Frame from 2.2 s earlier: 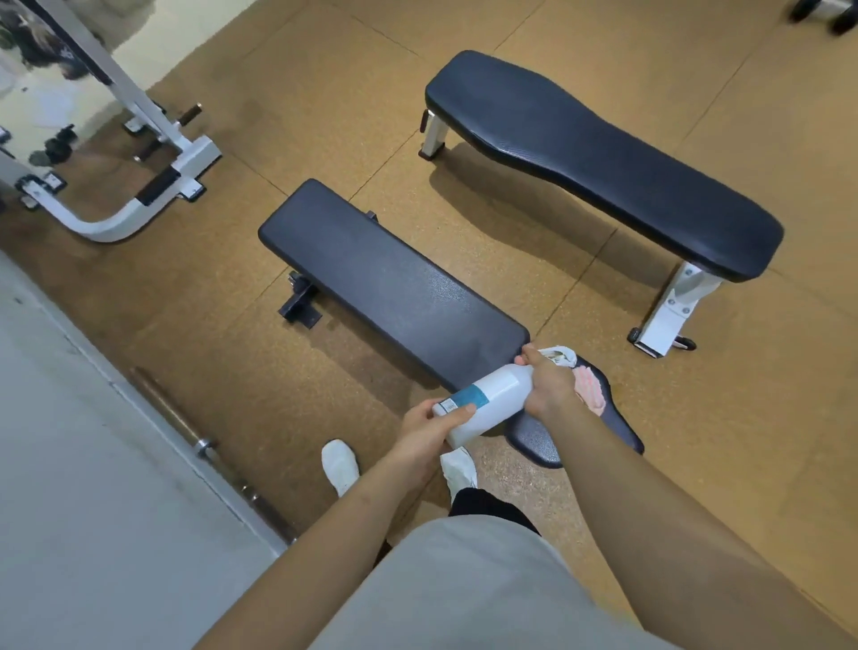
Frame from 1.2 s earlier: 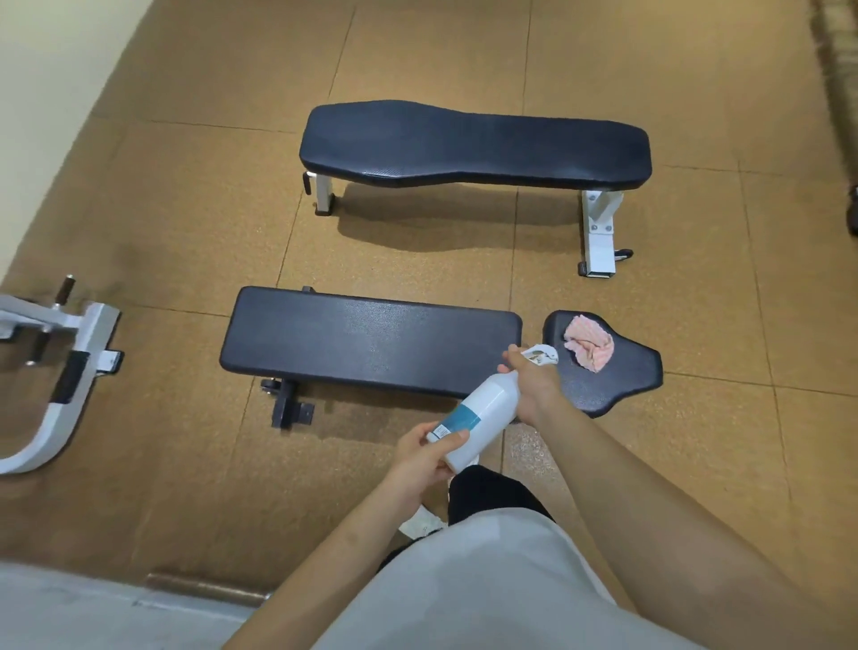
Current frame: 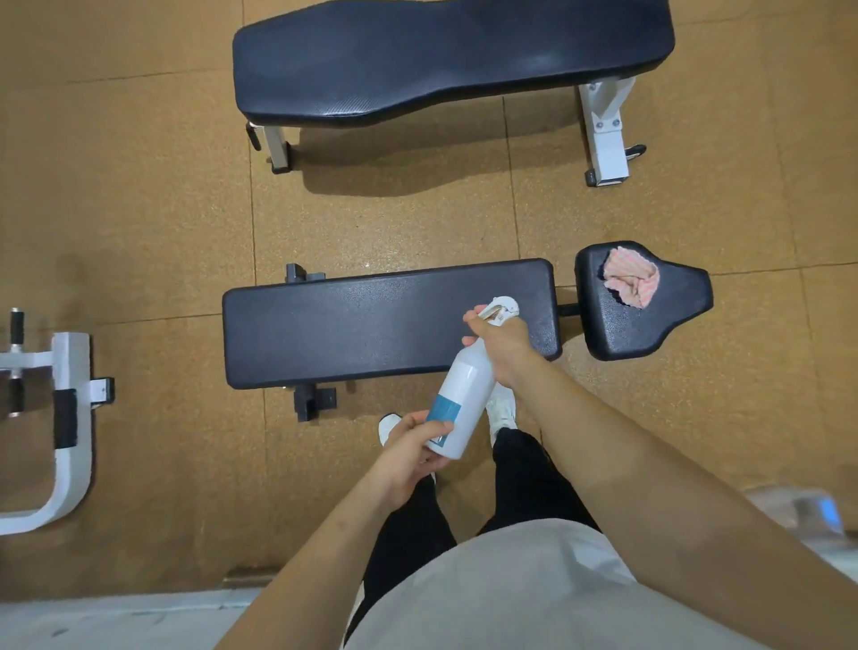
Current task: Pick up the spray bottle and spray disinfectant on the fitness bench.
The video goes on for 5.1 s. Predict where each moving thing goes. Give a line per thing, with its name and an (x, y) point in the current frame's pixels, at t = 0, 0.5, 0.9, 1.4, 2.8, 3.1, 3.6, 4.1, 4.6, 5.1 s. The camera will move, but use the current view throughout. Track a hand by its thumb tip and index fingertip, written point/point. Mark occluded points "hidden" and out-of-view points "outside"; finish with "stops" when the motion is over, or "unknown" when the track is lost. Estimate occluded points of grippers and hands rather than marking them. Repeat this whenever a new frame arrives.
white spray bottle with teal label: (468, 385) (567, 383) (687, 377) (693, 369) (657, 487) (671, 504) (729, 516) (718, 499) (587, 496) (415, 516)
pink cloth: (630, 276) (630, 276) (630, 276) (637, 284) (597, 466) (603, 480) (660, 505) (667, 493) (530, 512) (336, 543)
left hand: (453, 427)/(441, 420) (530, 393)/(529, 388) (626, 310)/(621, 295) (618, 287)/(619, 275) (621, 482)/(614, 475) (633, 503)/(619, 489) (700, 522)/(669, 513) (704, 509)/(662, 495) (561, 517)/(549, 516) (372, 546)/(379, 536)
right hand: (466, 315)/(472, 315) (583, 323)/(587, 324) (697, 322)/(693, 335) (699, 321)/(704, 320) (717, 418)/(729, 433) (744, 436)/(749, 452) (798, 448)/(813, 456) (782, 426)/(786, 442) (618, 417)/(627, 418) (444, 434)/(455, 436)

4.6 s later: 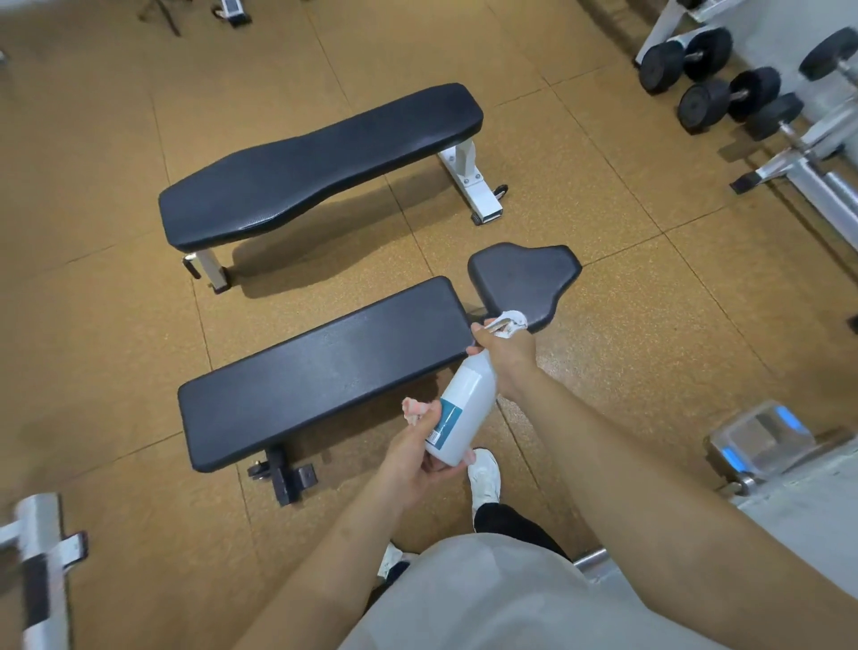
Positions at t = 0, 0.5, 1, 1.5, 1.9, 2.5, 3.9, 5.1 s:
white spray bottle with teal label: (469, 395) (340, 459) (259, 482) (208, 453) (133, 485) outside (43, 348) (25, 181)
pink cloth: (417, 410) (269, 491) (173, 527) (115, 483) (38, 523) outside (3, 309) (1, 161)
left hand: (443, 408)/(449, 423) (301, 484)/(316, 491) (217, 526)/(230, 516) (158, 484)/(178, 483) (81, 526)/(109, 518) outside (13, 333)/(39, 345) (5, 208)/(34, 201)
right hand: (471, 329)/(483, 330) (344, 384)/(358, 388) (265, 415)/(282, 407) (224, 389)/(233, 394) (146, 410)/(160, 419) (9, 477)/(31, 481) (97, 321)/(92, 329) (44, 133)/(47, 138)

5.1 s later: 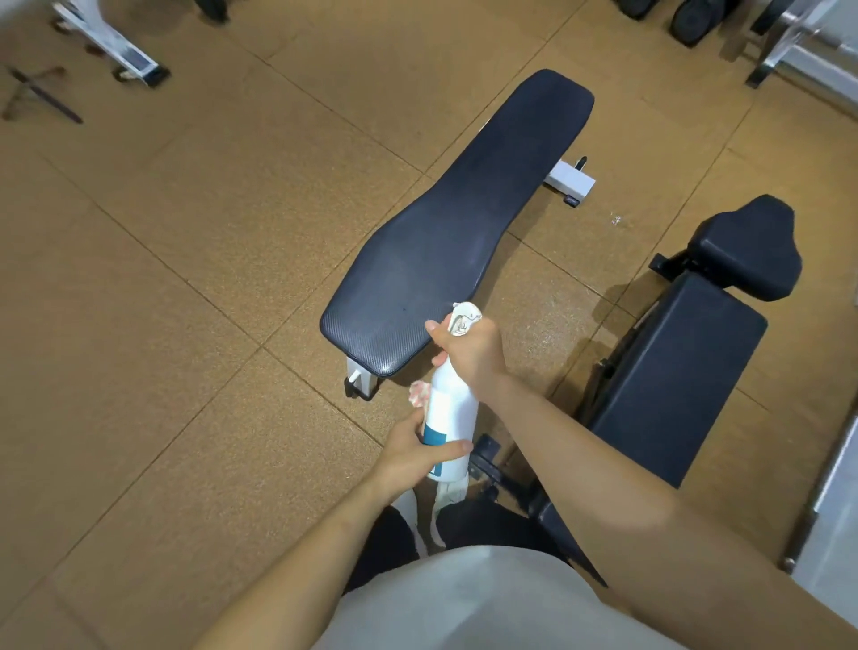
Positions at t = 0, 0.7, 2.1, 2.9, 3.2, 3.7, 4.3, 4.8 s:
white spray bottle with teal label: (452, 402) (426, 332) (525, 244) (601, 184) (616, 149) (640, 100) (709, 49) (735, 36)
pink cloth: (420, 394) (388, 334) (485, 249) (566, 181) (579, 155) (608, 103) (676, 50) (704, 44)
left hand: (467, 449)/(453, 420) (421, 381)/(416, 358) (534, 291)/(507, 275) (606, 220)/(589, 204) (625, 175)/(597, 184) (658, 112)/(622, 133) (728, 64)/(689, 79) (754, 61)/(720, 65)
right hand: (430, 329)/(443, 333) (428, 251)/(437, 262) (529, 175)/(521, 192) (600, 128)/(599, 143) (609, 102)/(617, 111) (631, 66)/(638, 65) (701, 8)/(709, 13) outside

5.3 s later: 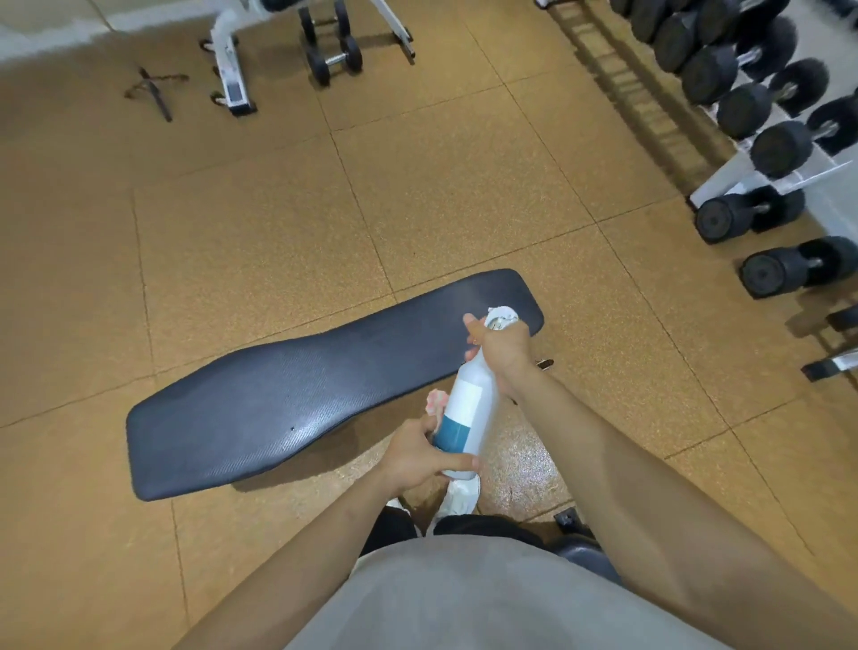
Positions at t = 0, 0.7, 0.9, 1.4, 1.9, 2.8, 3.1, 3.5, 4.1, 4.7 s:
white spray bottle with teal label: (471, 401) (257, 425) (233, 428) (295, 374) (341, 346) (479, 329) (451, 359) (413, 470) (496, 624) (568, 551)
pink cloth: (436, 405) (239, 451) (218, 459) (284, 415) (334, 389) (467, 378) (445, 411) (434, 518) outside (600, 589)
left hand: (482, 464)/(456, 445) (304, 469)/(291, 455) (282, 460)/(271, 452) (342, 385)/(320, 402) (393, 350)/(362, 376) (533, 341)/(488, 366) (508, 370)/(474, 394) (472, 446)/(458, 478) (534, 551)/(539, 579) (608, 502)/(604, 528)
right hand: (466, 320)/(478, 330) (193, 391)/(198, 380) (161, 404)/(165, 393) (229, 362)/(229, 347) (275, 329)/(277, 315) (409, 302)/(419, 290) (372, 338)/(388, 326) (326, 512)/(335, 484) outside outside/(510, 619)

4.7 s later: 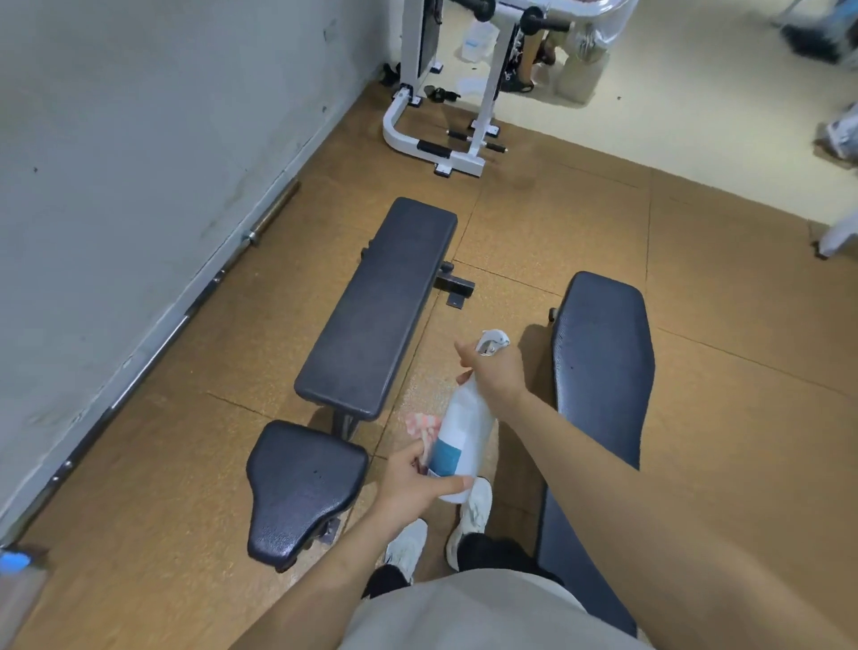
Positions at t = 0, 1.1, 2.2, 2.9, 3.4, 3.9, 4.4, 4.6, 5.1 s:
white spray bottle with teal label: (465, 425) outside outside outside outside outside outside outside outside
pink cloth: (422, 429) outside outside outside outside outside outside outside outside
left hand: (472, 483)/(438, 475) outside outside outside outside outside outside outside outside
right hand: (457, 345)/(469, 357) outside outside outside (279, 580)/(274, 588) outside outside outside outside

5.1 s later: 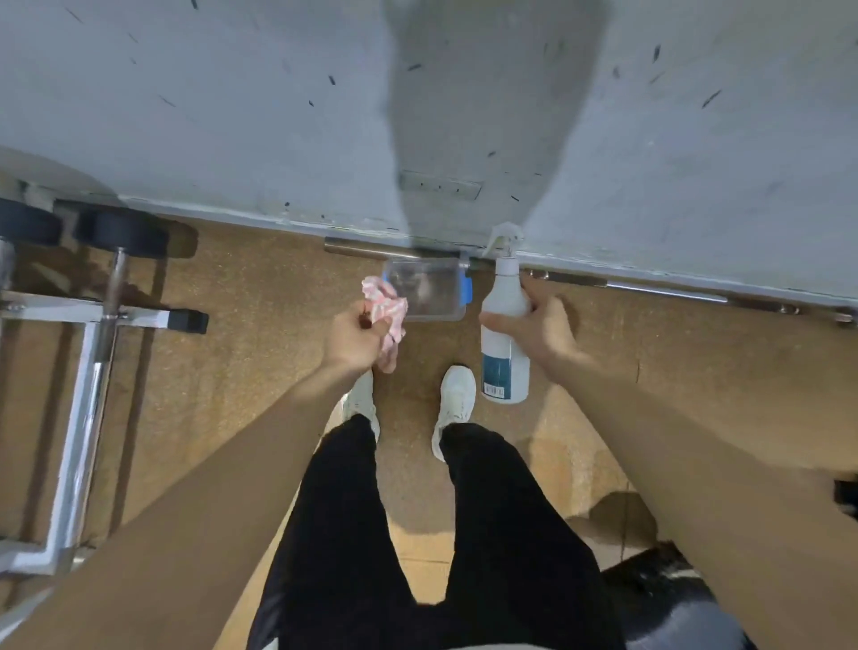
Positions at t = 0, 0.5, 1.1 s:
white spray bottle with teal label: (505, 324) (464, 297) (438, 290)
pink cloth: (385, 315) (401, 288) (401, 288)
left hand: (383, 324)/(386, 325) (391, 303)/(392, 308) (434, 247)/(434, 248)
right hand: (481, 316)/(503, 287) (449, 295)/(473, 277) (436, 303)/(431, 282)

